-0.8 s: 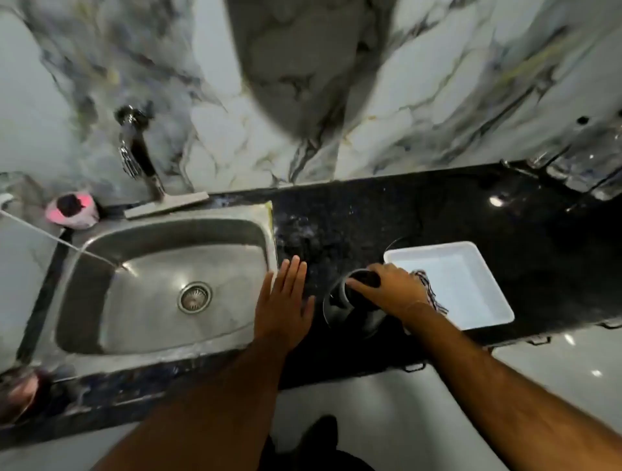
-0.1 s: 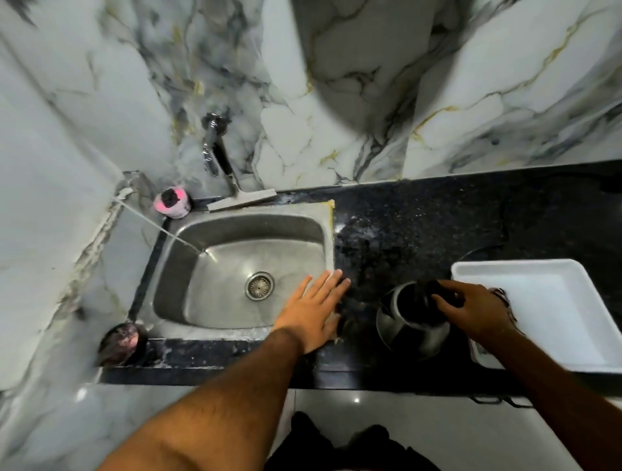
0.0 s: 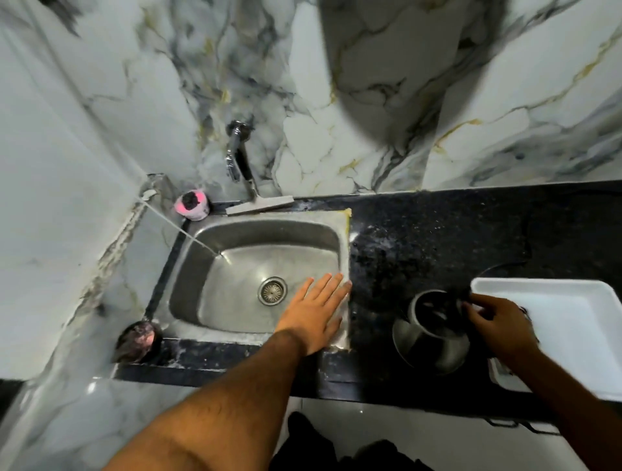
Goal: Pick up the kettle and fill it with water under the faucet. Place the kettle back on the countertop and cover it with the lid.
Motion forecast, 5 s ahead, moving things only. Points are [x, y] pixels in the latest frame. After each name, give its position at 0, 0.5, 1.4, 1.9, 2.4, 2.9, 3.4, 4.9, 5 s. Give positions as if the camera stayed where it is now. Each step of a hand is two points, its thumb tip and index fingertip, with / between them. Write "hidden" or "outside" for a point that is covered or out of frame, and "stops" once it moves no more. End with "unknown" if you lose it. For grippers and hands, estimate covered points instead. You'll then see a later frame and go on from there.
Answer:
steel electric kettle with black hinged lid: [433, 330] [344, 270] [238, 208] [241, 212] [239, 209] [244, 213] [245, 212] [387, 283] [407, 297]
left hand: [340, 313]/[346, 278] [233, 185]/[223, 196] [239, 173]/[229, 181] [238, 173]/[229, 176] [237, 175]/[234, 178] [237, 178]/[242, 177] [236, 176]/[242, 174] [327, 262]/[319, 234] [347, 271]/[338, 242]
right hand: [455, 304]/[454, 305] [379, 240]/[376, 258] [260, 186]/[253, 193] [257, 186]/[258, 197] [256, 184]/[253, 190] [256, 186]/[259, 196] [258, 186]/[260, 196] [429, 264]/[429, 276] [454, 279]/[460, 292]

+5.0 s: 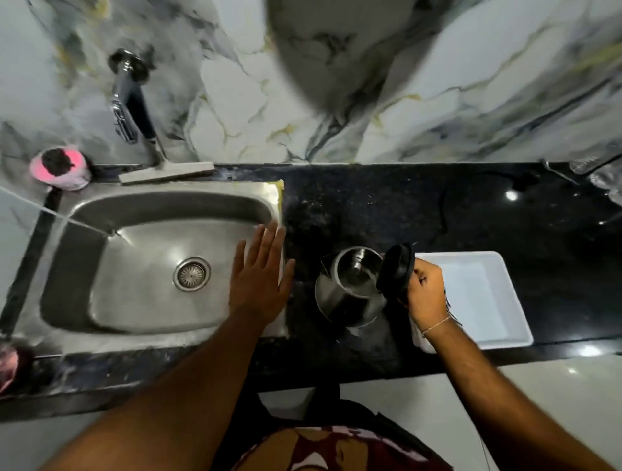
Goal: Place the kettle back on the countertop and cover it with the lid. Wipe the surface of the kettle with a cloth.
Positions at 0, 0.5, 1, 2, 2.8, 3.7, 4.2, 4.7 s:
steel electric kettle with black hinged lid: [355, 286] [385, 310] [380, 313] [373, 319] [392, 332] [380, 329] [381, 330] [387, 321]
black and white striped cloth: [451, 313] [451, 313] [451, 313] [451, 313] [428, 300] [402, 345] [402, 353] [402, 341]
left hand: [289, 260]/[277, 226] [333, 290]/[325, 256] [330, 306]/[331, 268] [324, 292]/[332, 259] [427, 300]/[416, 297] [418, 288]/[398, 295] [419, 286]/[398, 292] [417, 283]/[400, 287]
right hand: [400, 267]/[408, 282] [426, 277]/[420, 295] [416, 282]/[418, 294] [376, 309]/[400, 294] [431, 299]/[434, 301] [378, 345]/[401, 338] [386, 342]/[379, 332] [389, 334]/[386, 332]

